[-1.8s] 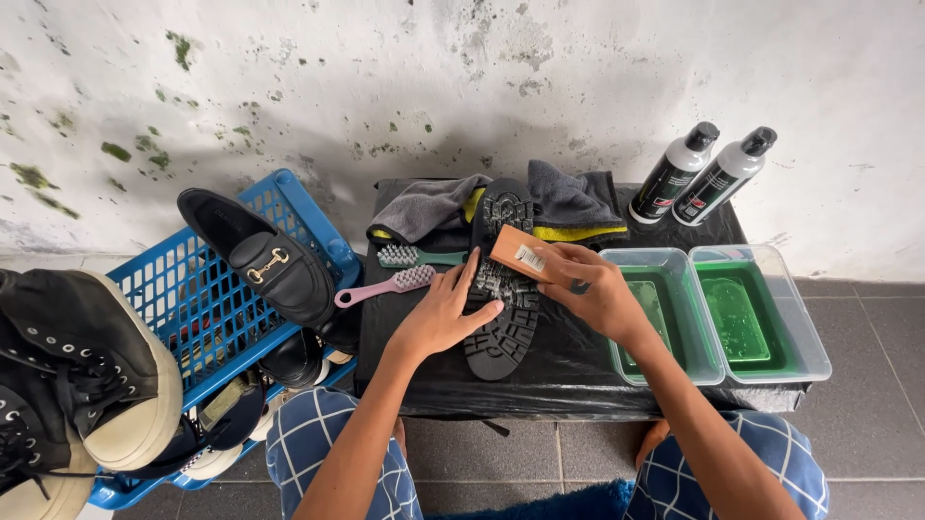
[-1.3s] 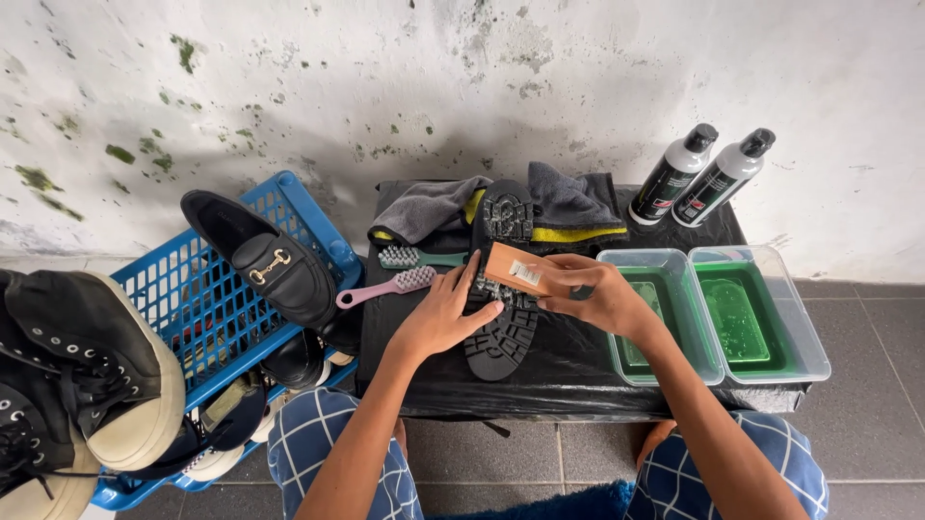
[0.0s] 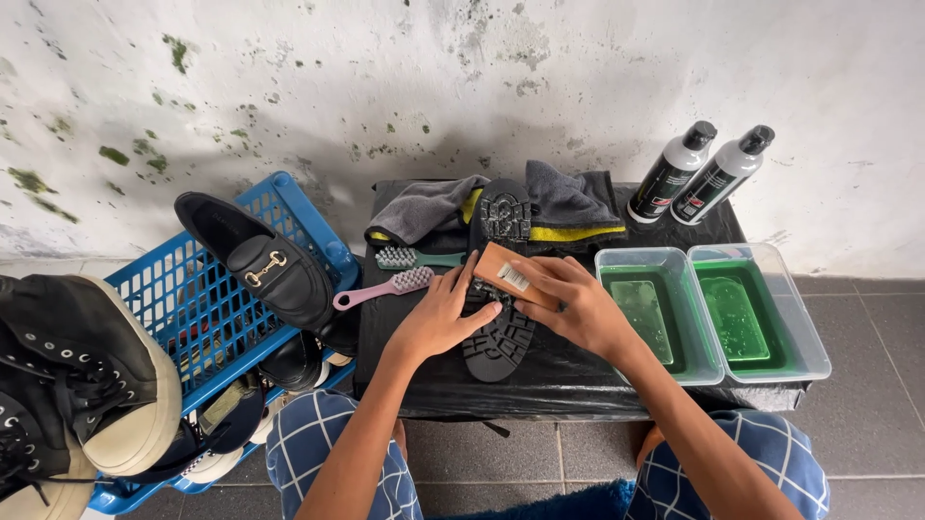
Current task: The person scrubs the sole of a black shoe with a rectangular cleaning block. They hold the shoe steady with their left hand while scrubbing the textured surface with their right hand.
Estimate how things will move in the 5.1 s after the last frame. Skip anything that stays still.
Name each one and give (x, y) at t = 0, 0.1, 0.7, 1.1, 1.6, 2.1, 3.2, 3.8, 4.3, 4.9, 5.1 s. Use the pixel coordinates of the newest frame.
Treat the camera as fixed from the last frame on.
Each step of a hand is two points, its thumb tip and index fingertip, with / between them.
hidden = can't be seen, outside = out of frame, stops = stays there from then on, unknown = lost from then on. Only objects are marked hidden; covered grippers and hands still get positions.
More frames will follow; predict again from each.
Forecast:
right hand: (518, 307)/(511, 259) (517, 307)/(510, 264) (520, 311)/(516, 271) (516, 313)/(510, 270) (523, 305)/(519, 254) (523, 301)/(521, 252) (516, 298)/(517, 251) (515, 303)/(513, 255) (524, 311)/(517, 266) (528, 318)/(519, 270) (534, 301)/(529, 253)

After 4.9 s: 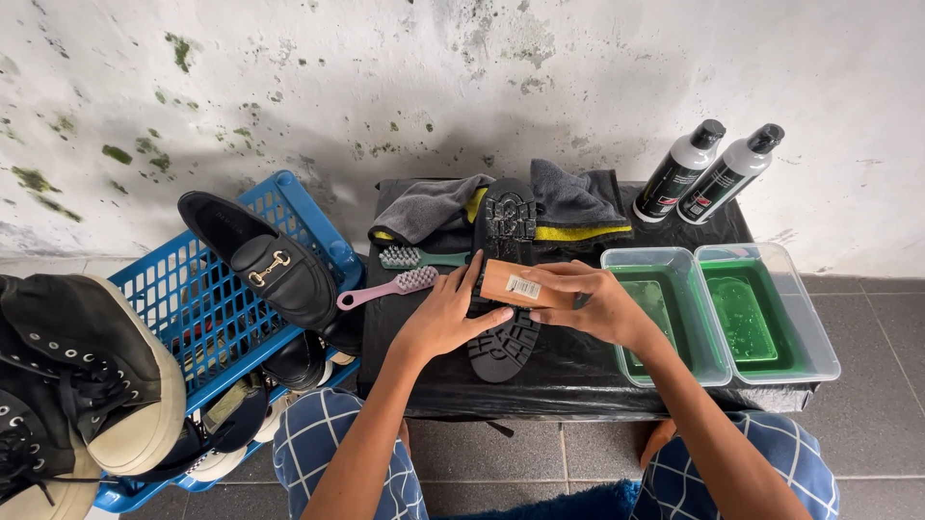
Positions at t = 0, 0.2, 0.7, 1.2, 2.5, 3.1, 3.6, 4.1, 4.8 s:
rectangular wooden scrub brush with barcode sticker: (528, 287) (536, 270) (527, 281) (535, 284) (530, 281) (538, 282) (524, 282) stops
right hand: (533, 318)/(524, 269) (539, 301)/(534, 252) (531, 314)/(524, 268) (541, 311)/(533, 267) (533, 309)/(529, 264) (544, 310)/(536, 269) (528, 310)/(520, 271) (525, 301)/(520, 258) (525, 303)/(523, 259)

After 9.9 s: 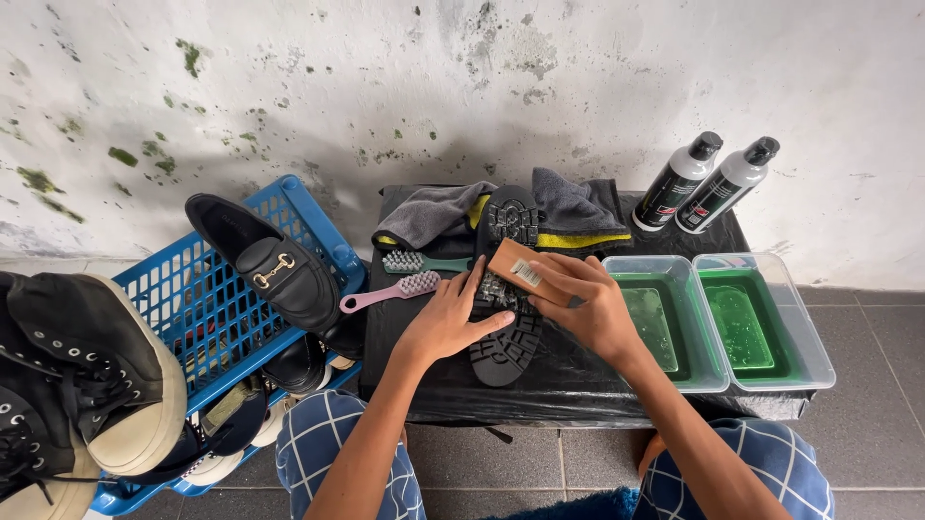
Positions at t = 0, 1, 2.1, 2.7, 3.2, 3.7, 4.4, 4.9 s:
rectangular wooden scrub brush with barcode sticker: (530, 273) (523, 282) (555, 269) (547, 277) (545, 279) (546, 286) (557, 272) (555, 287)
right hand: (533, 298)/(529, 261) (526, 310)/(525, 270) (560, 296)/(555, 254) (553, 305)/(548, 260) (550, 309)/(545, 260) (551, 317)/(547, 270) (561, 300)/(558, 255) (563, 317)/(556, 271)

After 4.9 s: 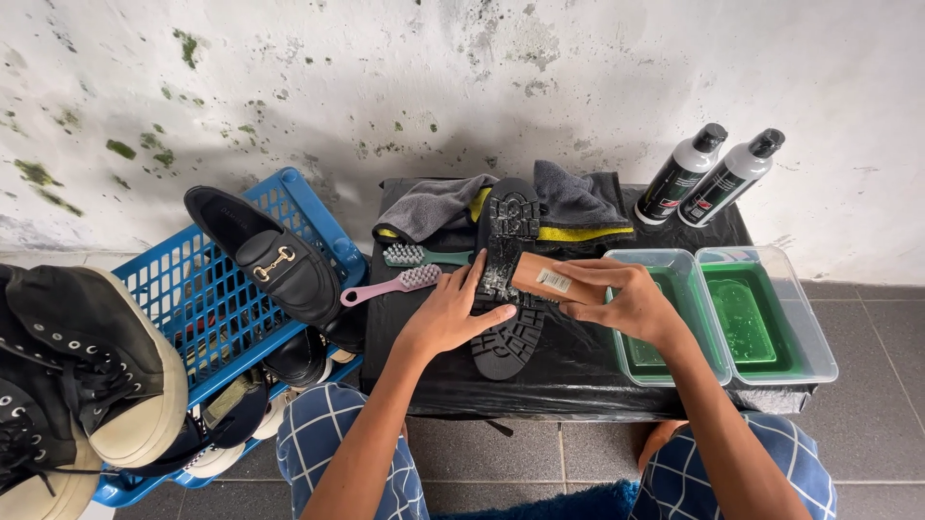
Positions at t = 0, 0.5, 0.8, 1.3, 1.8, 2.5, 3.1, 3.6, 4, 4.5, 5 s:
rectangular wooden scrub brush with barcode sticker: (558, 282) (562, 268) (553, 276) (548, 273) (550, 269) (556, 269) (543, 255) (531, 260) (530, 263) (553, 259) (560, 274)
right hand: (565, 312)/(559, 266) (565, 299)/(562, 252) (557, 308)/(552, 260) (549, 306)/(544, 256) (549, 299)/(547, 249) (560, 297)/(557, 257) (546, 276)/(542, 240) (534, 283)/(532, 248) (529, 286)/(527, 253) (556, 289)/(553, 247) (562, 303)/(555, 262)

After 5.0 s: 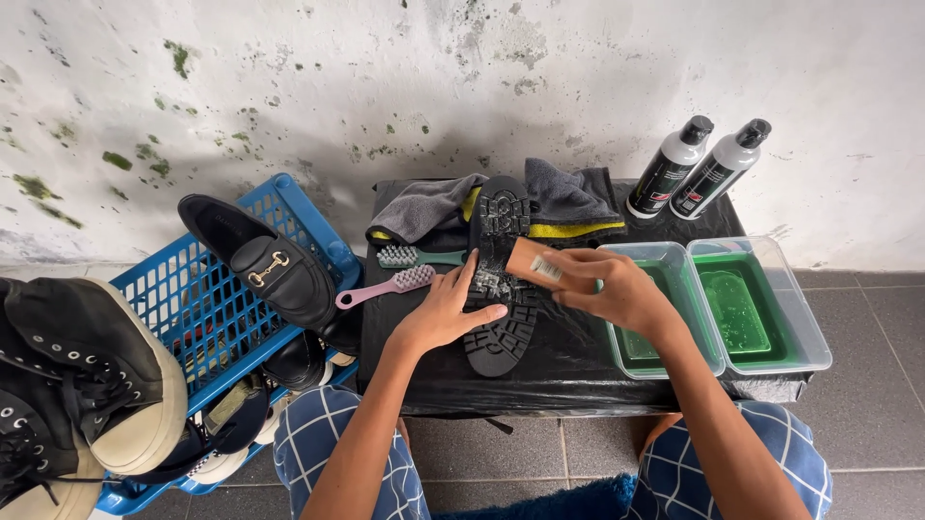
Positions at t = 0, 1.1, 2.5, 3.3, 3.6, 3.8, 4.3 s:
rectangular wooden scrub brush with barcode sticker: (551, 269) (551, 262) (558, 292) (564, 273) (565, 278) stops
right hand: (553, 297)/(545, 257) (556, 293)/(543, 258) (576, 311)/(547, 278) (579, 298)/(552, 265) (584, 299)/(551, 269) (590, 297)/(554, 269) (583, 303)/(549, 275)

